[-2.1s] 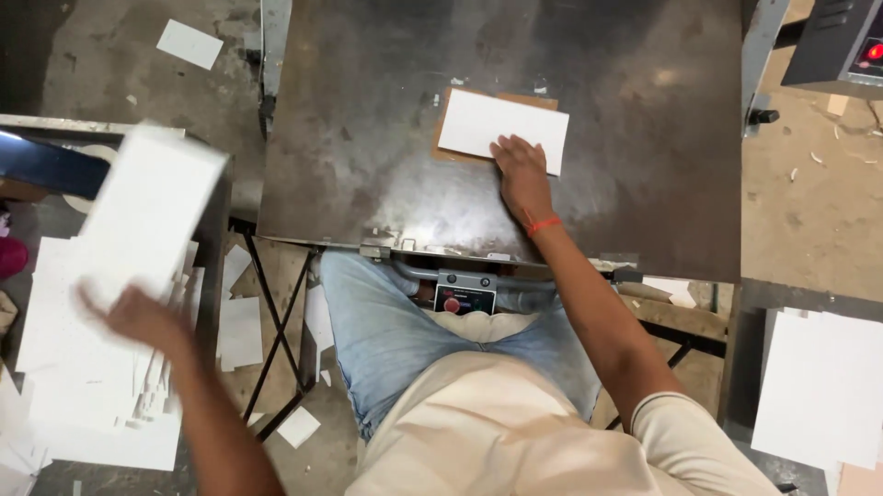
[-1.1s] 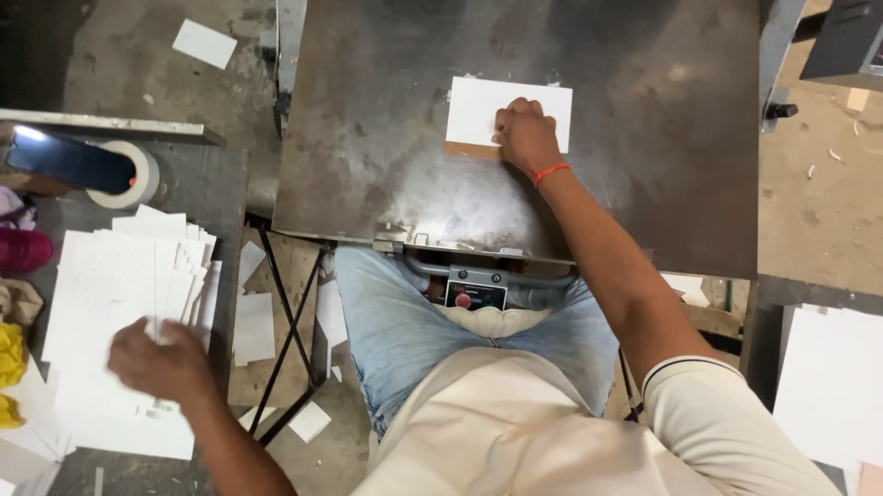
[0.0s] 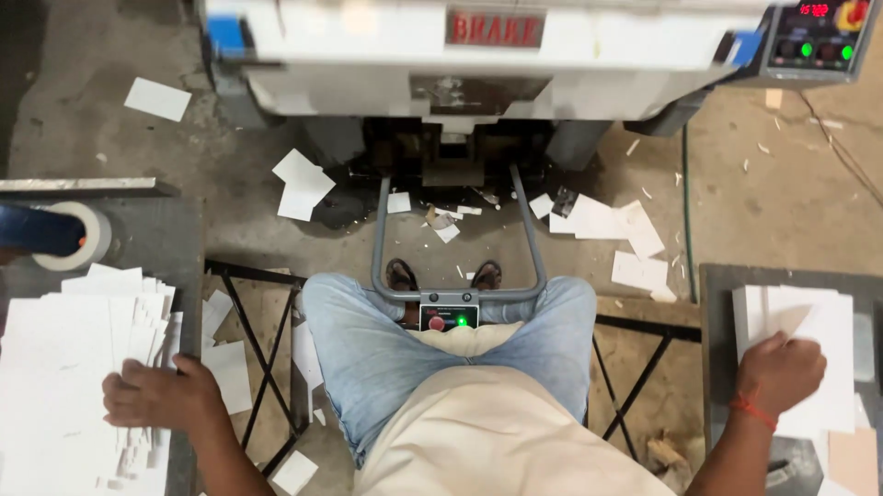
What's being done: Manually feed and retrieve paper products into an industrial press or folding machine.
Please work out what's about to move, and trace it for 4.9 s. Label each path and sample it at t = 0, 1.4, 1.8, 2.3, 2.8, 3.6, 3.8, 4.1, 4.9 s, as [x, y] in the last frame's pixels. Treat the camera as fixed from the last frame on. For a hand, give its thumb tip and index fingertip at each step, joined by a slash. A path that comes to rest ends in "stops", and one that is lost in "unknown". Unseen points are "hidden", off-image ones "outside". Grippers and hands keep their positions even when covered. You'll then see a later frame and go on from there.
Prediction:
white paper sheet: [450, 116] [450, 116] [459, 131] [169, 251] [80, 375] stops
white paper sheet: [807, 351] [817, 346] [607, 135] [466, 155] [449, 135] [446, 131] [448, 136] [448, 121] hidden
left hand: [175, 370]/[139, 370] [396, 141]/[403, 153] [405, 123]/[408, 137] [154, 322]/[101, 315] [148, 384]/[144, 379] [173, 370]/[150, 361] [176, 370]/[153, 361] [178, 369]/[154, 359] [302, 269]/[300, 261]
right hand: [777, 345]/[778, 352] [805, 373]/[804, 355] [624, 178]/[624, 151] [477, 186]/[458, 171] [455, 166]/[442, 155] [445, 159]/[445, 155] [446, 161]/[447, 156] [439, 165]/[441, 149] [777, 316]/[813, 321]

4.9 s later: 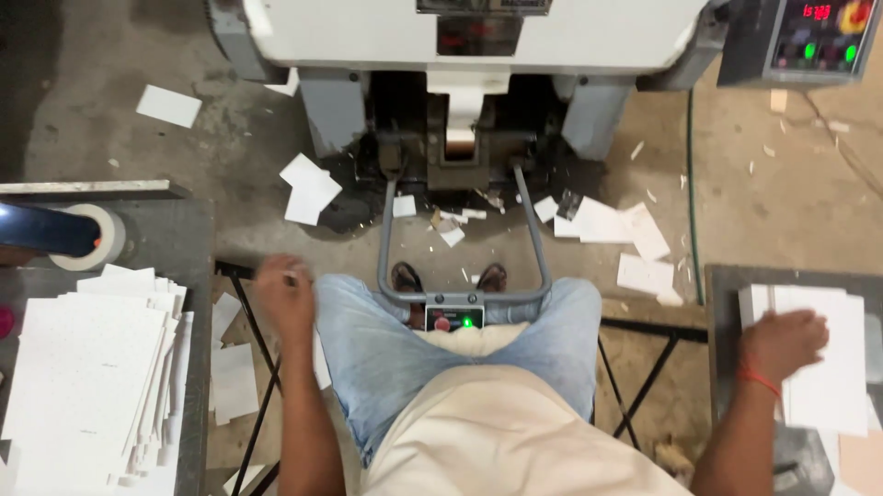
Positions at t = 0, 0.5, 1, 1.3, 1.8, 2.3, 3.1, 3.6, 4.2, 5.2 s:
white paper sheet: hidden hidden hidden [443, 93] [455, 139] [403, 157] [77, 379] stops
white paper sheet: [821, 358] [821, 358] [821, 358] [821, 358] [815, 344] [799, 339] [795, 338] [592, 159] [440, 136] [431, 13]
left hand: [300, 269]/[298, 261] [349, 277]/[348, 270] [169, 344]/[134, 354] [298, 245]/[285, 229] [411, 142]/[395, 147] [356, 181]/[349, 179] [136, 396]/[132, 390] [477, 301]/[468, 289] [461, 321]/[458, 293] [235, 328]/[222, 331]
right hand: [773, 312]/[809, 317] [749, 290]/[778, 275] [761, 291]/[782, 277] [765, 289]/[785, 269] [788, 290]/[801, 286] [749, 298]/[759, 300] [770, 344]/[806, 343] [620, 209]/[617, 182] [467, 170]/[446, 157] [410, 206]/[407, 194]

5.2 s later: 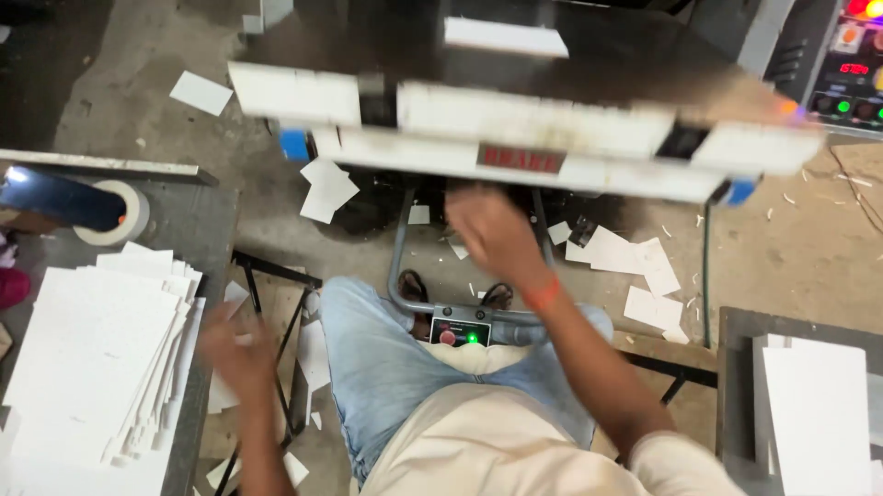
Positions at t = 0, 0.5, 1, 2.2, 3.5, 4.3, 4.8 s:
white paper sheet: [505, 37] hidden hidden [491, 150] [97, 353] stops
white paper sheet: [818, 417] [818, 417] [821, 417] [641, 189] [485, 153] [491, 138] hidden
left hand: [258, 319]/[245, 319] [193, 374]/[164, 378] [318, 292]/[301, 281] [455, 153]/[450, 143] [185, 346]/[164, 346] [184, 351]/[162, 353] [185, 364]/[161, 362]
right hand: [454, 222]/[451, 209] [764, 357]/[822, 366] [773, 378]/[798, 387] [658, 244]/[652, 226] [480, 178]/[473, 171] [530, 219]/[527, 209] [762, 364]/[774, 353]

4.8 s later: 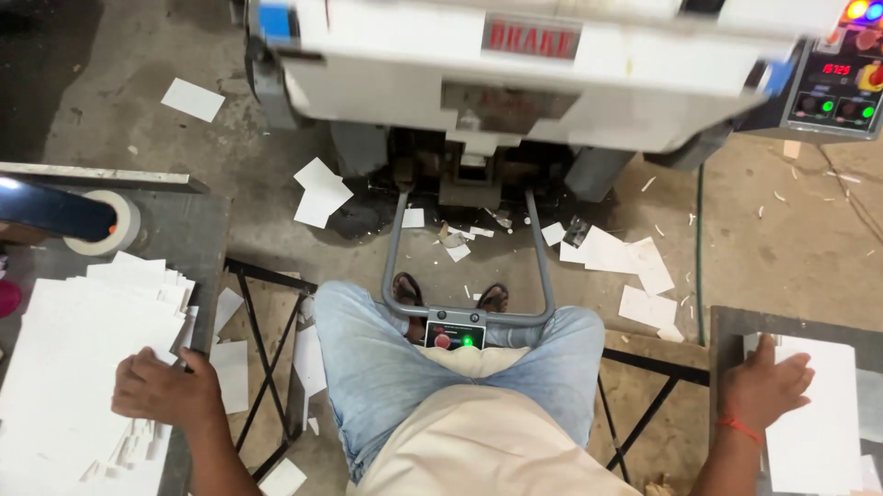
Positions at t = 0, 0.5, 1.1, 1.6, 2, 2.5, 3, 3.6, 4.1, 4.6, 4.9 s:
white paper sheet: hidden hidden hidden [496, 117] [490, 143] [86, 348] stops
white paper sheet: [814, 416] [814, 416] [824, 403] [821, 399] [691, 195] [482, 156] [477, 150] [478, 149] [485, 127] hidden hidden
left hand: [181, 365]/[156, 364] [182, 364]/[158, 363] [417, 259]/[420, 246] [433, 113]/[426, 126] [444, 142]/[439, 142] [72, 385]/[50, 373] [158, 345]/[150, 348] [163, 336]/[143, 340] [174, 338]/[150, 342] [169, 351]/[147, 356] [167, 344]/[144, 343]
right hand: [757, 355]/[768, 344] [752, 357]/[781, 348] [797, 363]/[811, 346] [800, 427]/[807, 432] [698, 263]/[700, 238] [500, 190]/[481, 173] [482, 180]/[474, 170] [465, 177]/[475, 164] [786, 339]/[821, 334] [745, 350]/[775, 339] [786, 383]/[793, 382]

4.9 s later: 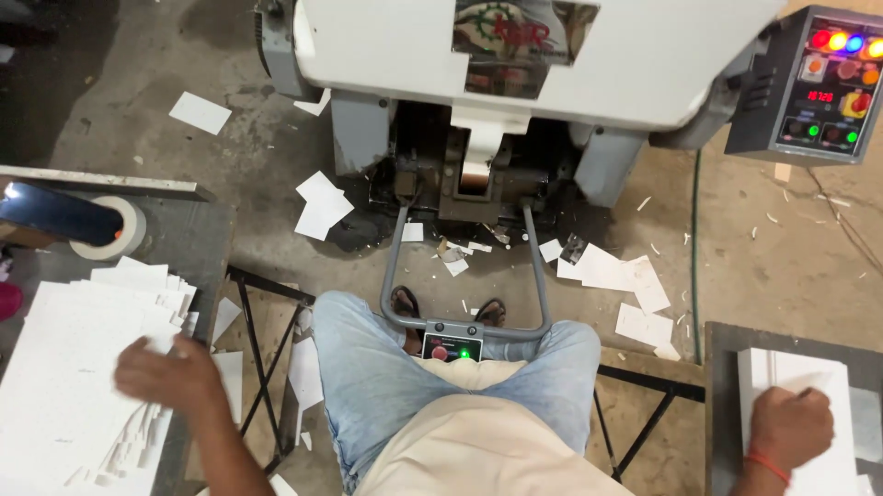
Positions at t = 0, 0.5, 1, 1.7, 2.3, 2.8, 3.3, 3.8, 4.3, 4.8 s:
white paper sheet: [807, 420] [827, 429] outside [517, 194] [480, 174] [483, 169] [475, 170] [488, 153] stops
left hand: [174, 348]/[152, 346] [446, 298]/[448, 295] [467, 136]/[473, 141] [450, 201]/[453, 209] [369, 259]/[371, 256] [288, 265]/[292, 261] [115, 369]/[108, 365] [134, 372]/[119, 368] [332, 284]/[330, 279] [410, 292]/[413, 288]
right hand: [787, 408]/[795, 407] [776, 417]/[787, 424] outside [530, 227]/[520, 217] [488, 203]/[477, 191] [474, 192]/[483, 185] [464, 192]/[474, 182] [753, 298]/[747, 286] [779, 366]/[806, 360] [806, 369]/[827, 357]

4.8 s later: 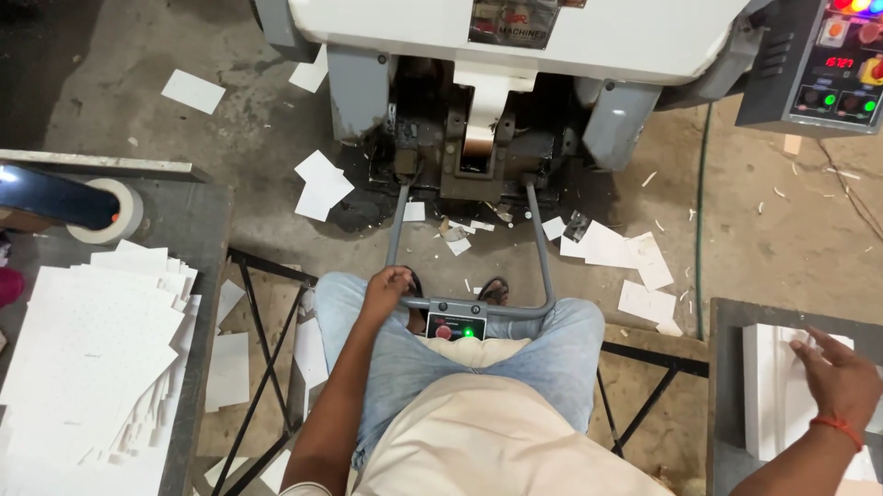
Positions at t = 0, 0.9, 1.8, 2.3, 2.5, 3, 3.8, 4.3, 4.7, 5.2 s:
white paper sheet: [484, 135] [484, 135] [221, 197] [84, 336] stops
white paper sheet: [817, 400] [834, 389] [485, 165] [475, 149] [473, 147] [471, 147] [489, 69] hidden hidden hidden
left hand: [406, 276]/[409, 273] [421, 67]/[430, 73] [187, 255]/[146, 244] [121, 367]/[90, 364] [160, 319]/[140, 323] [163, 322]/[144, 328] [178, 331]/[150, 331] [172, 338]/[144, 338] [201, 304]/[185, 298] [471, 294]/[474, 282]
right hand: [796, 347]/[816, 335] [839, 434]/[836, 416] [494, 194]/[480, 181] [482, 175]/[470, 165] [473, 171]/[467, 164] [459, 168]/[466, 163] [784, 319]/[796, 327] [763, 342]/[793, 321] [780, 347]/[808, 343] [791, 370]/[796, 379]

